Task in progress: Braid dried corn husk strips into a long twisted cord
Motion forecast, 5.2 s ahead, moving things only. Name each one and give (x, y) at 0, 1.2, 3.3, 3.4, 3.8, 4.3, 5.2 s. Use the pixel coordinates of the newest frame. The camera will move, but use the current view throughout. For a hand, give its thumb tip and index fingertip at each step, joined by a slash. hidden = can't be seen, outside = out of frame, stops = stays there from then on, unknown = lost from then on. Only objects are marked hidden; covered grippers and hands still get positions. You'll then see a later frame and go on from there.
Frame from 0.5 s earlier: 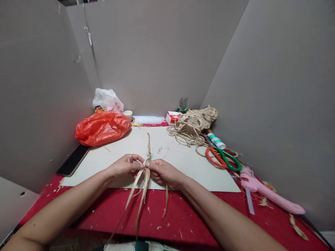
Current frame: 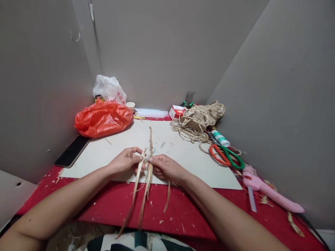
thin corn husk strip: hidden hidden hidden (27, 48) (96, 151) stops
wide corn husk strip: (135, 190) (136, 197) (142, 189) (143, 191) (145, 191) (145, 195) (162, 192)

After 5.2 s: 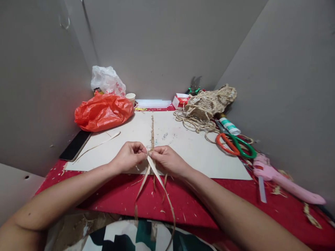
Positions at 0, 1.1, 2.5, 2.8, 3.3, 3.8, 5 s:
right hand: (148, 154)/(156, 161) (146, 156)/(153, 165) (148, 151)/(144, 159) (149, 151)/(146, 161) (150, 150)/(146, 161) (146, 154)/(156, 162) (146, 158)/(153, 162)

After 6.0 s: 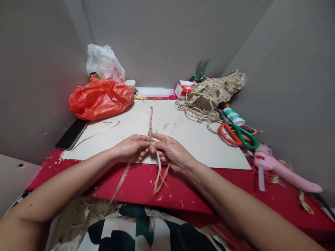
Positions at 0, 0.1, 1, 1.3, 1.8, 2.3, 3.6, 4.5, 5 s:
left hand: (153, 145)/(154, 149) (154, 146)/(156, 152) (154, 145)/(156, 154) (153, 145)/(152, 155) (152, 147)/(148, 154) (151, 149)/(147, 158) (145, 149)/(143, 156) (144, 143)/(145, 149) (151, 149)/(150, 158)
right hand: (150, 146)/(147, 134) (150, 145)/(148, 135) (152, 147)/(150, 133) (151, 145)/(146, 137) (154, 150)/(157, 156) (149, 159)/(150, 167) (146, 148)/(152, 156) (146, 150)/(148, 155) (150, 153)/(151, 160)

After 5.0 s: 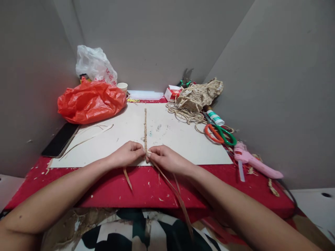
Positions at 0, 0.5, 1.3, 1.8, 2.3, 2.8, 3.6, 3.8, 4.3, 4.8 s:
thin corn husk strip: (88, 139) (88, 139) (88, 139) (88, 139) (88, 139) (85, 128) (132, 156) (129, 158) (126, 171) hidden
left hand: (147, 152)/(147, 160) (150, 152)/(144, 160) (150, 154)/(145, 160) (148, 154)/(141, 158) (114, 142)/(108, 148) (108, 126)/(107, 128) (147, 154)/(142, 150) (143, 153)/(144, 152) (146, 155)/(147, 150) (150, 162)/(149, 138)
right hand: (146, 155)/(148, 163) (150, 158)/(155, 167) (146, 148)/(150, 160) (143, 149)/(152, 156) (147, 147)/(155, 154) (147, 146)/(156, 153) (147, 146)/(153, 155) (146, 146)/(153, 154) (143, 149)/(149, 160) (146, 156)/(150, 159)

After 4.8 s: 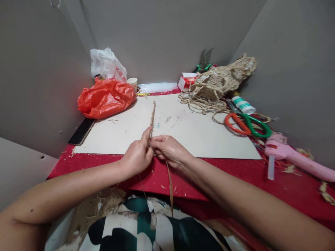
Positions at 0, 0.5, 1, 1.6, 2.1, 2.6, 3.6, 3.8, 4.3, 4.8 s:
left hand: (152, 149)/(152, 128) (150, 139)/(149, 145) (150, 139)/(149, 148) (153, 140)/(150, 148) (154, 144)/(153, 149) (155, 144)/(148, 151) unknown
right hand: (148, 144)/(151, 147) (148, 142)/(147, 134) (149, 141)/(151, 130) (154, 144)/(151, 124) (164, 147)/(159, 143) (153, 156)/(154, 158) (148, 145)/(158, 152) (149, 145)/(152, 153) (147, 148)/(153, 154) (151, 147)/(152, 152)

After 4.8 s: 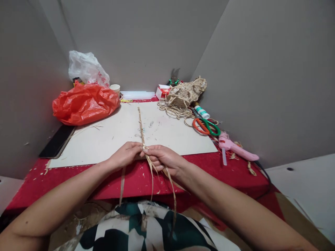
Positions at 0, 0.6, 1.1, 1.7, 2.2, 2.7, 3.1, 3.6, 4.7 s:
left hand: (145, 150)/(143, 157) (146, 152)/(142, 158) (148, 151)/(146, 163) (148, 151)/(146, 157) (147, 153)/(145, 160) (140, 158)/(137, 162) (143, 163)/(139, 171) (144, 154)/(143, 163) (148, 156)/(147, 167)
right hand: (143, 152)/(144, 156) (147, 154)/(151, 162) (146, 155)/(146, 166) (154, 160)/(156, 165) (142, 150)/(150, 161) (142, 151)/(147, 159) (142, 156)/(143, 161) (144, 157)/(145, 162) (146, 162)/(145, 173)

